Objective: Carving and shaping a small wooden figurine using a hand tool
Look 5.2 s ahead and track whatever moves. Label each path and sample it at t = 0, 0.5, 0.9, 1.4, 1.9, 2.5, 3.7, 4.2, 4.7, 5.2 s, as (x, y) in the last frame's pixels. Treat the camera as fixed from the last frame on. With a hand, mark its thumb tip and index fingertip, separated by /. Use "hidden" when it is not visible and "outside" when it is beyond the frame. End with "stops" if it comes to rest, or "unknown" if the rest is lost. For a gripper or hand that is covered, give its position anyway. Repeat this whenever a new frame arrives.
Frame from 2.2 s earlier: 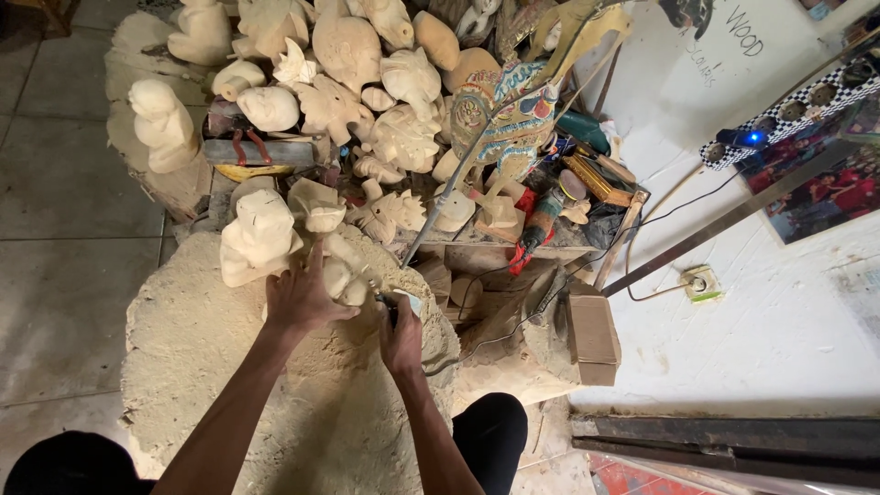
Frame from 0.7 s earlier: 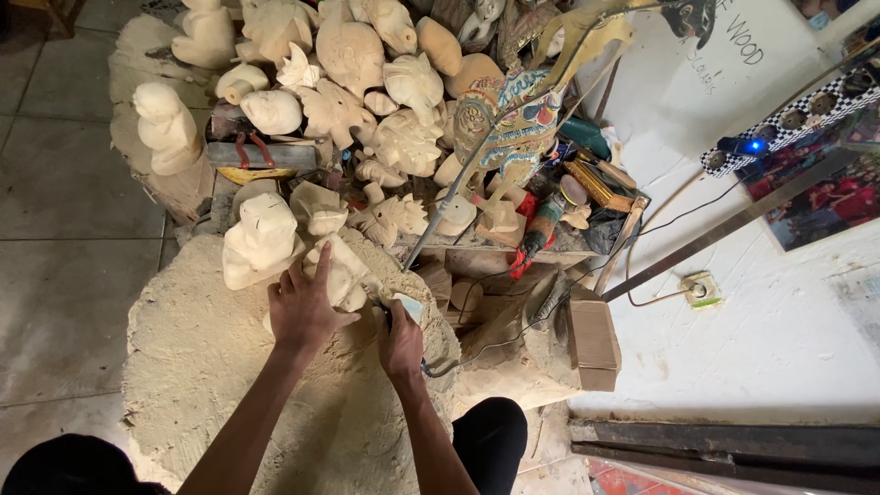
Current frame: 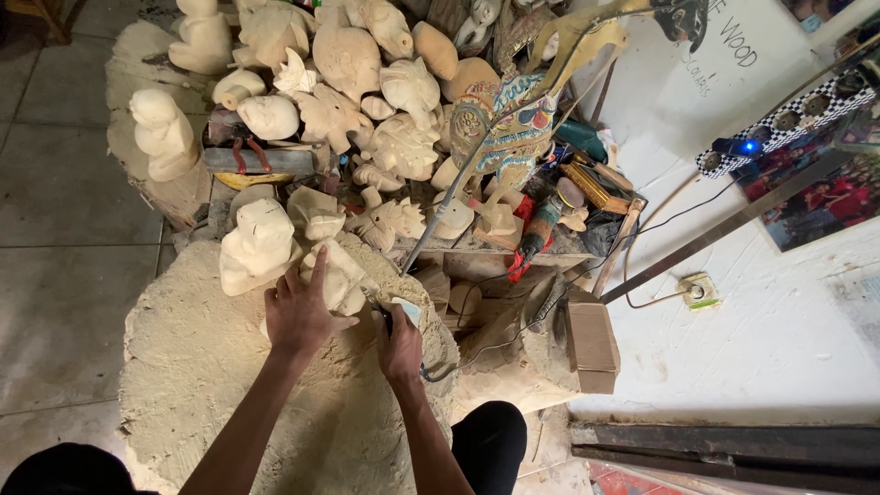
black corded rotary carving tool: (388, 320) (393, 317) (384, 323) (386, 319) (394, 316) (380, 330) (380, 330) (383, 329) (380, 333) (378, 338)
left hand: (357, 322)/(320, 246) (357, 321)/(321, 247) (357, 322)/(320, 247) (358, 321)/(322, 245) (355, 323)/(320, 246) (352, 324)/(321, 246) (351, 327)/(322, 248) (353, 330)/(327, 249) (345, 326)/(326, 248) (334, 320)/(323, 252)
right hand: (374, 312)/(380, 313) (379, 309)/(383, 307) (369, 315)/(375, 312) (370, 312)/(379, 314) (380, 309)/(386, 308) (360, 324)/(370, 323) (362, 324)/(368, 320) (368, 323)/(374, 322) (363, 328)/(369, 331) (359, 331)/(371, 339)

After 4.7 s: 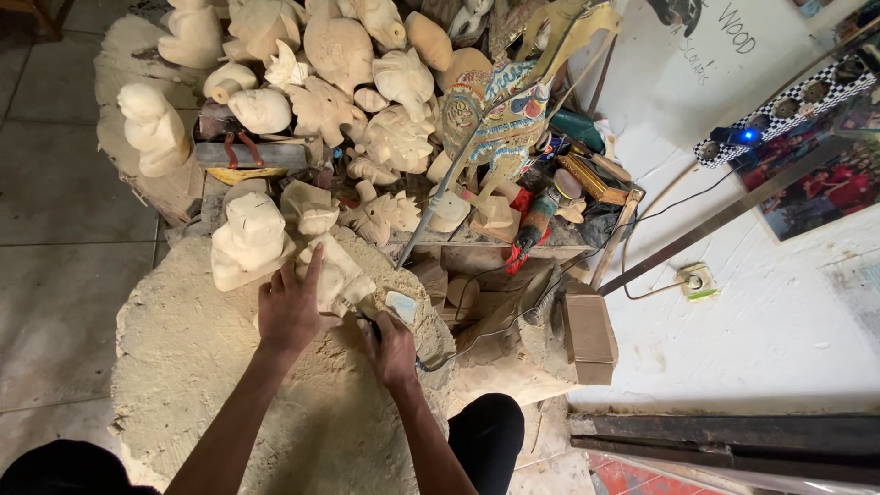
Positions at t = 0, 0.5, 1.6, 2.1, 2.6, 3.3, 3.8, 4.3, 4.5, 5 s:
left hand: (340, 321)/(318, 242) (329, 314)/(317, 246) (300, 292)/(315, 240) (301, 293)/(315, 243) (319, 296)/(318, 242) (323, 299)/(317, 241) (315, 292)/(319, 248) (330, 309)/(325, 254) (334, 313)/(326, 255) (335, 319)/(327, 253)
right hand: (357, 322)/(363, 325) (353, 326)/(366, 333) (355, 317)/(369, 328) (360, 311)/(369, 319) (368, 308)/(375, 306) (350, 325)/(365, 335) (370, 311)/(377, 306) (367, 310)/(375, 309) (358, 319)/(365, 314) (352, 328)/(361, 328)

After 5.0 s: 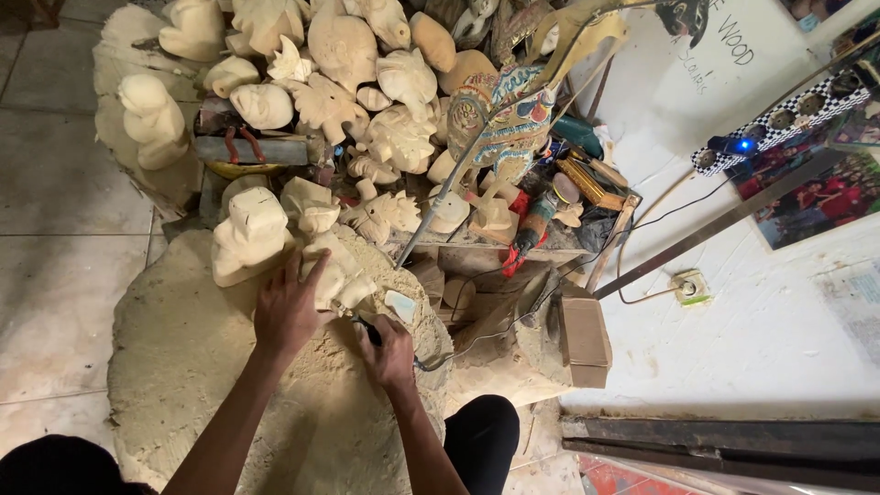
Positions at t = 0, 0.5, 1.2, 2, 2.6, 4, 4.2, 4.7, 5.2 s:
black corded rotary carving tool: (371, 331) (376, 323) (379, 319) (382, 319) (375, 324) (378, 326) (378, 324) (377, 325) (391, 312)
left hand: (334, 318)/(328, 251) (328, 311)/(326, 252) (332, 314)/(326, 252) (301, 287)/(321, 247) (332, 312)/(320, 244) (331, 312)/(319, 247) (321, 296)/(322, 246) (326, 305)/(321, 246) (302, 289)/(320, 247)
right hand: (353, 328)/(361, 327) (360, 321)/(369, 324) (365, 315)/(371, 314) (363, 309)/(377, 322) (356, 319)/(363, 321) (359, 317)/(366, 319) (359, 317)/(369, 316) (354, 320)/(364, 313) (376, 305)/(384, 309)

